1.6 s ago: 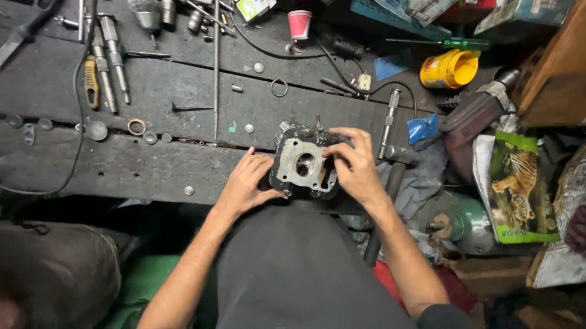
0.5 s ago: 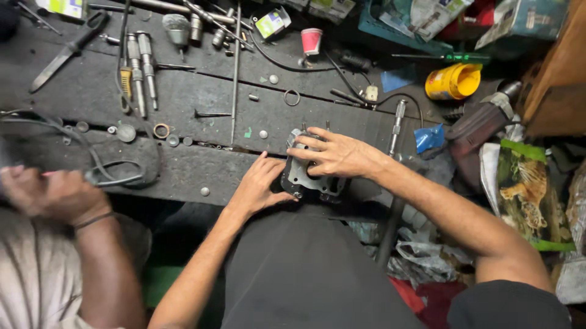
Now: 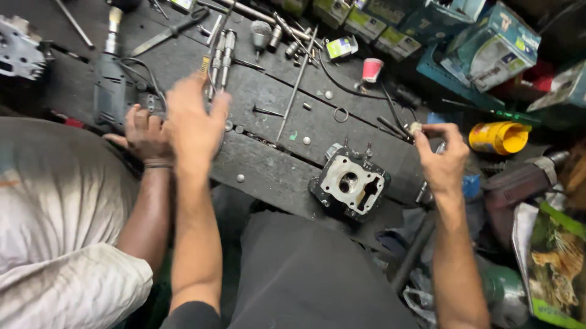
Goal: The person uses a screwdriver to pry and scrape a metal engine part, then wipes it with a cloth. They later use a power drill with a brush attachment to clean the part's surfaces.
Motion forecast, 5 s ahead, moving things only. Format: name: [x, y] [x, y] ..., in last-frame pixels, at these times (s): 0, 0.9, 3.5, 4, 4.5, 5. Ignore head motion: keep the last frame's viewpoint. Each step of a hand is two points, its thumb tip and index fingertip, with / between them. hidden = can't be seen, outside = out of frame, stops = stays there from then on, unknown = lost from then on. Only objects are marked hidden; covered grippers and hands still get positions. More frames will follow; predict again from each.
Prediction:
grey corded power drill with brush: [113, 87] [65, 31] hidden hidden hidden [488, 248]
left hand: [223, 100]/[202, 79] [106, 67]/[16, 31] [447, 62]/[455, 64] [406, 50]/[409, 51] [400, 96]/[407, 92] [349, 155]/[358, 148]
right hand: [412, 135]/[424, 125] [405, 188]/[397, 172] unknown

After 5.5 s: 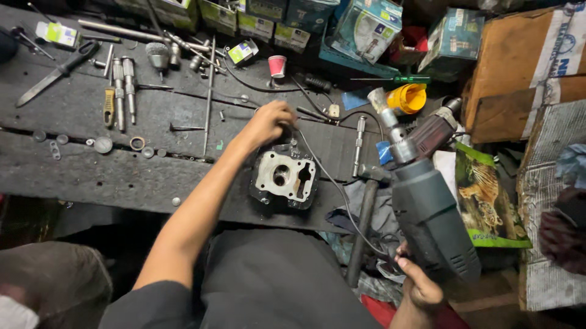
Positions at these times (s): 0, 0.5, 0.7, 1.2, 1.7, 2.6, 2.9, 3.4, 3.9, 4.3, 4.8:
metal engine cylinder head: [285, 178] [282, 181] [251, 186] [216, 174] [213, 183] [211, 183] [207, 185] [222, 180] [228, 182] stops
grey corded power drill with brush: [428, 208] [394, 203] [375, 208] [323, 202] [299, 199] [195, 177] [186, 170] [334, 188] [310, 192] [317, 198] [258, 127]
left hand: [282, 128]/[298, 122] [286, 134]/[290, 130] [215, 158]/[216, 151] [166, 166]/[167, 157] [210, 223]/[181, 175] [215, 220]/[186, 172] [210, 217]/[183, 169] [227, 216]/[186, 181] [222, 223]/[200, 180] [223, 226]/[205, 183] [220, 224]/[205, 181]
right hand: [406, 263]/[411, 246] [393, 254]/[406, 230] [385, 258]/[398, 222] [350, 241]/[350, 198] [330, 233]/[318, 185] [221, 154]/[194, 150] [217, 151]/[186, 146] [370, 228]/[364, 174] [339, 231]/[338, 193] [351, 236]/[347, 201] [298, 125]/[273, 111]

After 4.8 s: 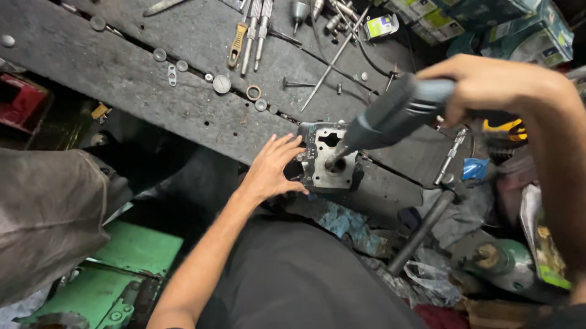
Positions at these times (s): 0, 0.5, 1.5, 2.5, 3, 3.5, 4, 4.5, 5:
metal engine cylinder head: [330, 158] [332, 159] [329, 154] [329, 160] [328, 153] [288, 138] [286, 132] [289, 130] [291, 123]
grey corded power drill with brush: [392, 114] [353, 223] [353, 230] [344, 139] [367, 219] [401, 228] [340, 228] [300, 234] [299, 225]
left hand: [304, 193]/[302, 148] [305, 194]/[300, 151] [301, 188]/[295, 148] [297, 185]/[294, 142] [298, 185]/[293, 143] [306, 191]/[295, 187] [318, 118]/[302, 105] [320, 109]/[299, 101] [322, 107]/[300, 94]
right hand: [448, 127]/[412, 102] [396, 266]/[365, 203] [369, 274]/[383, 236] [383, 144]/[353, 121] [400, 262]/[397, 210] [396, 269]/[406, 253] [339, 264]/[350, 238] [296, 255]/[318, 238] [295, 242]/[317, 227]

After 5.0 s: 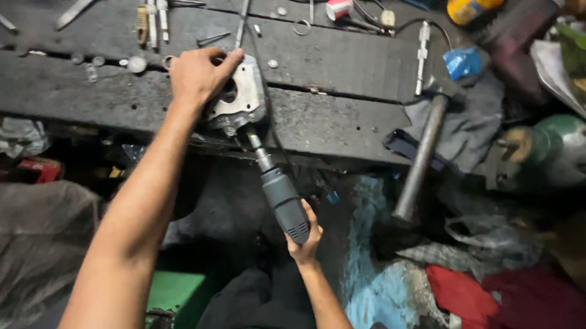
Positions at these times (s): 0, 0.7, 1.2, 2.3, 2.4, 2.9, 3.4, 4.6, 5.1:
metal engine cylinder head: [233, 94] [237, 93] [240, 93] [241, 86] [243, 87] [245, 84] [245, 83] [248, 92] [232, 102]
grey corded power drill with brush: [284, 203] [296, 196] [291, 201] [289, 201] [288, 202] [302, 191] [308, 187] [302, 169] [288, 216]
left hand: [242, 55]/[224, 57] [239, 50]/[226, 62] [238, 49]/[224, 58] [236, 46]/[224, 53] [236, 45]/[224, 51] [236, 43]/[225, 53] [237, 42]/[224, 51] [243, 41]/[231, 50] [241, 59]/[235, 55]
right hand: [286, 224]/[304, 200] [292, 246]/[289, 236] [278, 237]/[279, 235] [273, 239]/[274, 236] [273, 244]/[273, 238] [293, 228]/[293, 221] [300, 230]/[299, 222] [344, 212]/[331, 163] [313, 257]/[313, 210]

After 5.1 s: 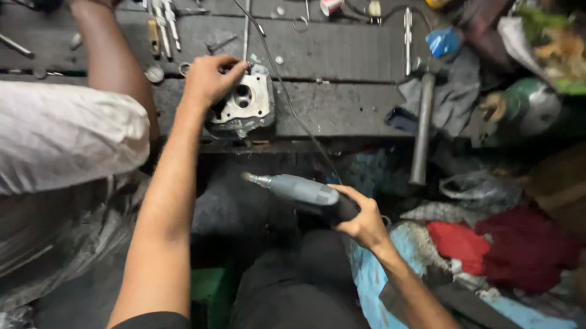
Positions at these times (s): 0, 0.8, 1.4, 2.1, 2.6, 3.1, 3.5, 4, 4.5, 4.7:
grey corded power drill with brush: [309, 195] [319, 155] [331, 188] [288, 180] [328, 197] [284, 185] [273, 191] [312, 202] [307, 192] [306, 180]
left hand: [252, 60]/[243, 56] [258, 74]/[230, 76] [245, 64]/[221, 81] [244, 64]/[223, 81] [239, 63]/[218, 75] [236, 66]/[220, 74] [241, 64]/[224, 74] [251, 68]/[232, 74] stops
right hand: [337, 226]/[331, 187] [337, 191]/[335, 173] [345, 226]/[348, 194] [319, 226]/[314, 171] [343, 232]/[353, 192] [304, 217]/[314, 183] [300, 231]/[287, 182] [325, 239]/[334, 202] [315, 224]/[324, 199] [314, 215]/[317, 198]

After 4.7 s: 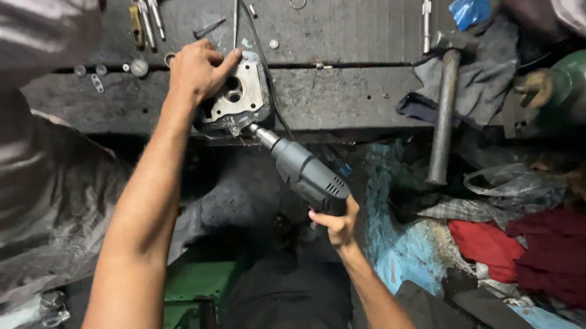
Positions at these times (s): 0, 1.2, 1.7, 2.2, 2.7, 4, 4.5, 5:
metal engine cylinder head: [235, 96] [242, 84] [241, 80] [243, 79] [243, 80] [231, 82] [233, 82] [242, 98]
grey corded power drill with brush: [309, 176] [318, 165] [329, 136] [321, 167] [276, 173] [302, 174] [273, 179] [270, 195]
left hand: [239, 54]/[222, 65] [243, 38]/[225, 54] [242, 32]/[222, 50] [240, 32]/[219, 56] [238, 34]/[219, 51] [224, 42]/[208, 56] [223, 39]/[208, 57] [253, 60]/[229, 69]
right hand: [317, 215]/[322, 195] [323, 206]/[333, 178] [359, 180]/[359, 130] [324, 206]/[340, 173] [308, 225]/[300, 163] [299, 207]/[300, 201] [255, 192]/[259, 189] [259, 211]/[285, 190]

